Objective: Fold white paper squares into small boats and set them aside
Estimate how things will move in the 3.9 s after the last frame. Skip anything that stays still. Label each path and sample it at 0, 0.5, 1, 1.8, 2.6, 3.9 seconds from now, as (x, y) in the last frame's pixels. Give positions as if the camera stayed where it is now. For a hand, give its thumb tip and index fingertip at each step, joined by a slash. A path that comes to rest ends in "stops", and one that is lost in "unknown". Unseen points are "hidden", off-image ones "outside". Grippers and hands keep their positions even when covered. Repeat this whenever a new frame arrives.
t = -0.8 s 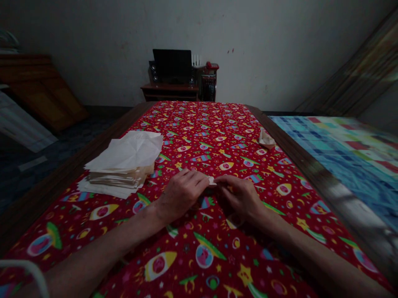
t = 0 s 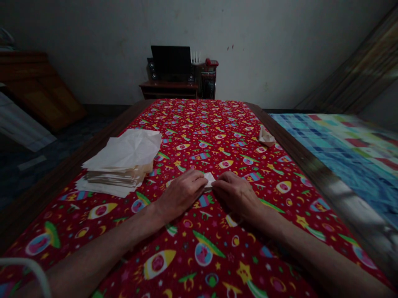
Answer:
folded paper boat: (209, 180) (208, 182) (207, 184) (207, 184) (209, 197) (211, 180)
left hand: (206, 187)/(207, 188) (204, 181)/(205, 185) (203, 180)/(201, 185) (205, 179)/(202, 179) (211, 183)/(210, 183) (198, 171)/(199, 174)
right hand: (216, 187)/(214, 189) (214, 187)/(216, 189) (213, 184)/(218, 189) (215, 183)/(216, 187) (213, 188)/(213, 192) (225, 173)/(224, 177)

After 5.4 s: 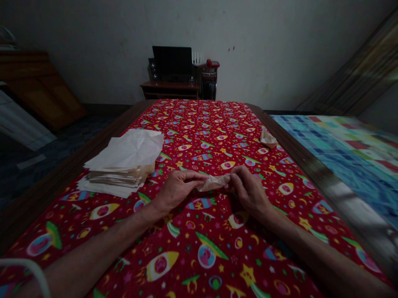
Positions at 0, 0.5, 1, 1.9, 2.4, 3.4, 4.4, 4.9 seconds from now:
folded paper boat: (215, 183) (215, 190) (207, 186) (208, 190) (209, 192) (211, 188) (213, 175) (213, 174)
left hand: (204, 181)/(209, 178) (206, 185)/(215, 176) (213, 186)/(200, 156) (209, 194)/(213, 175) (212, 197)/(213, 183) (206, 190)/(203, 183) (211, 182)/(208, 181) (210, 183)/(207, 180)
right hand: (232, 176)/(231, 180) (219, 195)/(218, 183) (222, 187)/(226, 192) (218, 196)/(224, 206) (217, 195)/(221, 205) (222, 198)/(231, 207) (224, 186)/(229, 198) (224, 186)/(227, 198)

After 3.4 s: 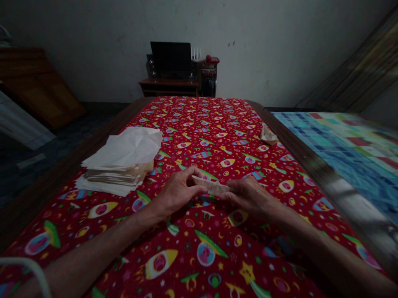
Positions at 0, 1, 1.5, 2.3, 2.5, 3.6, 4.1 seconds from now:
folded paper boat: (210, 186) (212, 173) (212, 172) (210, 175) (211, 179) (215, 184) (215, 186)
left hand: (205, 188)/(202, 181) (210, 180)/(207, 179) (209, 181)/(206, 178) (212, 182)/(209, 187) (211, 183)/(213, 183) (214, 186)/(215, 185) (213, 182)/(219, 186)
right hand: (221, 196)/(230, 205) (224, 184)/(228, 196) (223, 184)/(226, 196) (218, 190)/(218, 200) (223, 186)/(220, 173) (223, 186)/(217, 181) (224, 191)/(214, 189)

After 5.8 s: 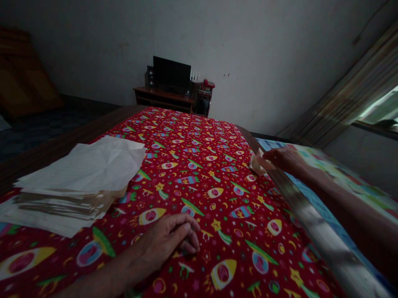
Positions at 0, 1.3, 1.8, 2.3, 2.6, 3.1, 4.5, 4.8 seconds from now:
folded paper boat: (265, 161) hidden (256, 162) (257, 162) (261, 165) stops
white paper square: (93, 166) (93, 166) (93, 166) (93, 166) (93, 166) (93, 166) (196, 216) (197, 210)
left hand: (198, 224)/(198, 234) (200, 223)/(198, 234) (199, 224)/(199, 236) (198, 226)/(199, 236) (199, 227)/(199, 238) (197, 225)/(199, 234) (180, 241)/(200, 239) (174, 233)/(188, 225)

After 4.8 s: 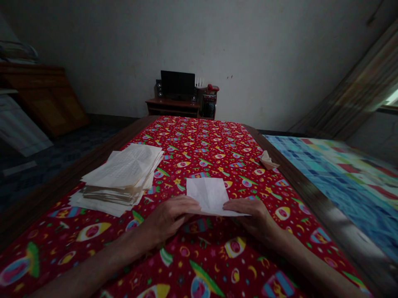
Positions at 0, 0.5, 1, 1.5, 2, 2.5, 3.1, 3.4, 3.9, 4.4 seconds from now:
white paper square: (210, 197) (207, 203) (207, 203) (207, 204) (206, 200) (206, 196) (207, 193) (205, 193) stops
left hand: (192, 215)/(203, 210) (192, 221)/(193, 225) (191, 209)/(184, 223) (192, 219)/(193, 217) (183, 211)/(187, 212) (186, 207)/(186, 209) (186, 201)/(183, 209) (187, 197)/(184, 204) stops
right hand: (231, 214)/(223, 214) (231, 212)/(228, 219) (225, 203)/(229, 214) (226, 212)/(225, 216) (232, 211)/(226, 213) (229, 210)/(227, 213) (225, 203)/(229, 211) (225, 200)/(229, 208) (225, 198)/(230, 206) (224, 196)/(229, 201)

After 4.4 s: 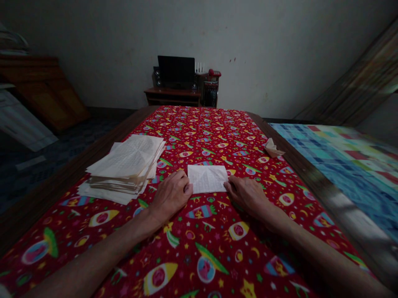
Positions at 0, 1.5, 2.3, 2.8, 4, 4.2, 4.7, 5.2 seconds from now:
left hand: (189, 183)/(186, 191) (208, 192)/(216, 183) (194, 186)/(197, 176) (193, 189)/(199, 182) (203, 200)/(212, 188) stops

